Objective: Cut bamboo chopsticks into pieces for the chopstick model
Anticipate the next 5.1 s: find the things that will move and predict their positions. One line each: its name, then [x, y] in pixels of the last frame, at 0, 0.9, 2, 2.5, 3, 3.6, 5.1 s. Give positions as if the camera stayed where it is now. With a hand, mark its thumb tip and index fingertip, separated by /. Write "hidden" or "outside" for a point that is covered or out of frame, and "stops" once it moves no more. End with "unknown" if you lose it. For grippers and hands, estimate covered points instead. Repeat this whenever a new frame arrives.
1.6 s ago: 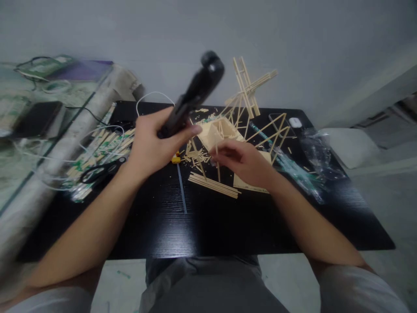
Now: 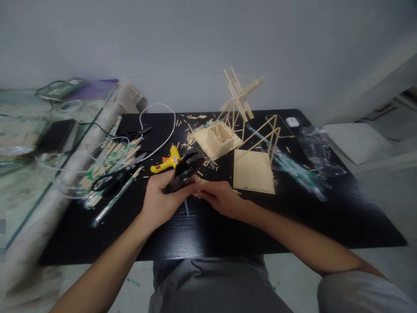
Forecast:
black cutting pliers: [182, 171] [172, 174] [176, 185] [176, 184] [179, 157] [189, 176] [184, 169]
bamboo chopstick piece: [197, 183] [197, 186] [197, 189] [197, 188] [225, 169] hidden hidden
bamboo chopstick piece: [198, 184] [199, 189] [199, 194] [199, 194] [228, 171] [219, 195] [226, 199]
left hand: [199, 183]/[195, 182] [186, 182]/[186, 180] [157, 194]/[165, 176] [145, 192]/[158, 181] [179, 163]/[175, 162] [196, 174]/[184, 187] [189, 165]/[181, 180]
right hand: [196, 195]/[191, 195] [193, 190]/[190, 191] [193, 188]/[192, 192] [191, 190]/[194, 194] [220, 169]/[220, 168] [207, 187]/[210, 184] [212, 183]/[213, 171]

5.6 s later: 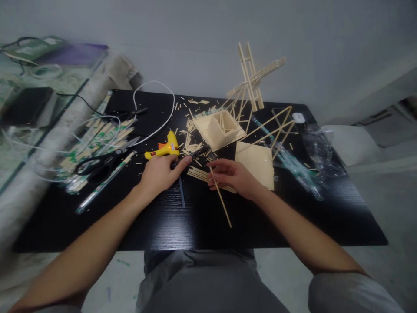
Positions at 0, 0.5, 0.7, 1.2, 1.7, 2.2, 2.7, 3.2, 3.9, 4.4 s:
black cutting pliers: [184, 159] [185, 158] [186, 159] [186, 160] [183, 155] [179, 154] [180, 151] [96, 176] [71, 185] [168, 190]
bamboo chopstick piece: [220, 197] [214, 226] [214, 226] [214, 226] [223, 203] [210, 181] [208, 180] [210, 184] [210, 184] hidden
green-printed plastic chopstick packet: [106, 183] [106, 183] [106, 183] [106, 183] [106, 183] [106, 183] [106, 183] [106, 183] [122, 176] [229, 199]
left hand: [190, 158]/[176, 171] [192, 158]/[177, 171] [192, 158]/[177, 171] [192, 159]/[177, 171] [187, 154]/[176, 170] [186, 154]/[175, 169] [185, 154]/[173, 164] [101, 186]/[80, 192] [115, 197]/[100, 196] [175, 196]/[168, 186]
right hand: [211, 179]/[207, 167] [198, 212]/[195, 199] [199, 212]/[195, 202] [198, 202]/[196, 201] [197, 195]/[202, 189] [200, 179]/[200, 178] [209, 180]/[209, 180] [214, 173]/[215, 175] [208, 178]/[209, 177] [225, 168]/[227, 150]

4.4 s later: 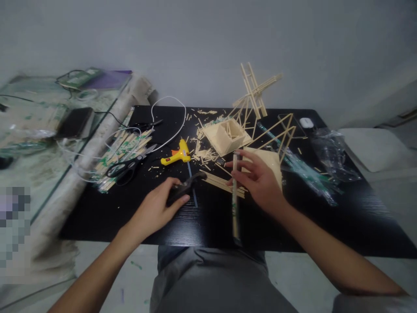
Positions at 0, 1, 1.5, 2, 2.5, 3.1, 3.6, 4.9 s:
black cutting pliers: [182, 189] [160, 198] stops
black-handled scissors: [132, 164] [130, 164] [130, 163] [161, 183] [185, 188] [169, 178] [118, 173] [124, 170]
green-printed plastic chopstick packet: [235, 198] [235, 208] [241, 210] [246, 210] [243, 206] [241, 206] [234, 196] [233, 204]
left hand: [187, 197]/[181, 188] [124, 169]/[115, 166] [122, 170]/[113, 167] [152, 201]/[148, 184] [177, 202]/[169, 201] [162, 190]/[153, 192] [117, 178]/[108, 184] [185, 179]/[184, 184]
right hand: [231, 171]/[233, 154] [225, 189]/[215, 164] [227, 192]/[214, 171] [231, 194]/[218, 167] [230, 195]/[216, 165] [230, 195]/[220, 164] [229, 190]/[227, 180] [230, 207]/[222, 209]

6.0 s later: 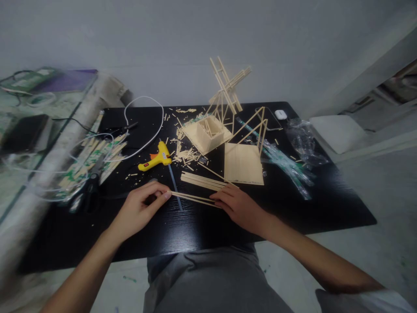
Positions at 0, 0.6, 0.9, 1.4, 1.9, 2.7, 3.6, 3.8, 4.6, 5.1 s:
black cutting pliers: [114, 197] [132, 200] [140, 202] [132, 194] [176, 111] [194, 124] [196, 127] stops
whole bamboo chopstick: [194, 197] [242, 220] [241, 207] [224, 167] [212, 123] [215, 126] [215, 127] [215, 128] stops
whole bamboo chopstick: [194, 200] [203, 200] stops
left hand: [170, 194]/[171, 196] [172, 199]/[168, 188] [147, 224]/[135, 189] [119, 207]/[119, 196] [160, 139]/[159, 122] [176, 148]/[176, 139] [176, 148]/[177, 142] [176, 148]/[178, 142] [177, 149]/[180, 143] [176, 151]/[181, 144]
right hand: [215, 201]/[209, 202] [233, 183]/[230, 184] [226, 182]/[234, 176] [214, 160]/[208, 151] [204, 115]/[203, 112] [213, 120]/[211, 124] [212, 120]/[214, 133] [213, 120]/[214, 134] [214, 118]/[211, 135] [216, 119]/[212, 139]

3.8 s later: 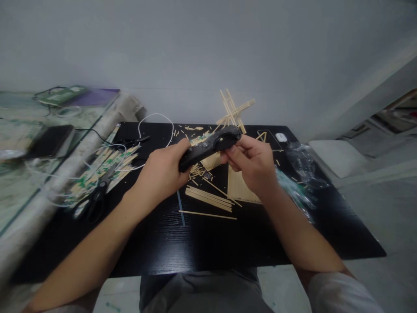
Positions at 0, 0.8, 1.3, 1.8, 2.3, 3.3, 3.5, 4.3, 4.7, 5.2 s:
black cutting pliers: [208, 147] [210, 147] [209, 149] [205, 148] [206, 148] [206, 149] [204, 150] [203, 149] [189, 152] [191, 142]
whole bamboo chopstick: [225, 150] [225, 150] [225, 152] [223, 149] [223, 149] [221, 150] [219, 149] [217, 149] stops
left hand: [186, 163]/[188, 158] [186, 164]/[190, 158] [186, 166]/[191, 160] [185, 165]/[187, 162] [188, 165]/[191, 156] [188, 166]/[189, 160] [189, 165]/[191, 159] [190, 165]/[190, 162] [183, 164]/[175, 165] [185, 156]/[180, 154]
right hand: [224, 143]/[223, 154] [225, 142]/[220, 155] [226, 143]/[221, 158] [223, 141]/[219, 156] [221, 145]/[220, 150] [220, 142]/[215, 148] [217, 143]/[215, 150] [213, 144]/[215, 153] [212, 146]/[214, 149] [215, 145]/[215, 145]

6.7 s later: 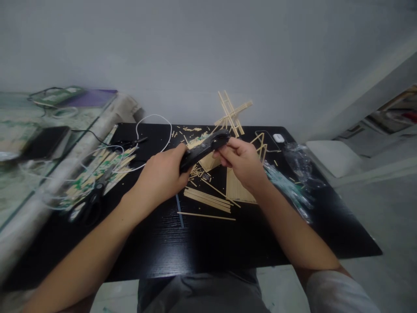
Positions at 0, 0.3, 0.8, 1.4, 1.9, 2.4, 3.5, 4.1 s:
black cutting pliers: [204, 150] [204, 149] [204, 149] [204, 149] [206, 149] [206, 150] [207, 149] [192, 139]
right hand: [215, 143]/[212, 150] [215, 143]/[214, 152] [216, 142]/[214, 154] [215, 143]/[214, 151] [213, 145]/[214, 148] [214, 146]/[216, 147] [212, 146]/[218, 148] [215, 146]/[213, 138]

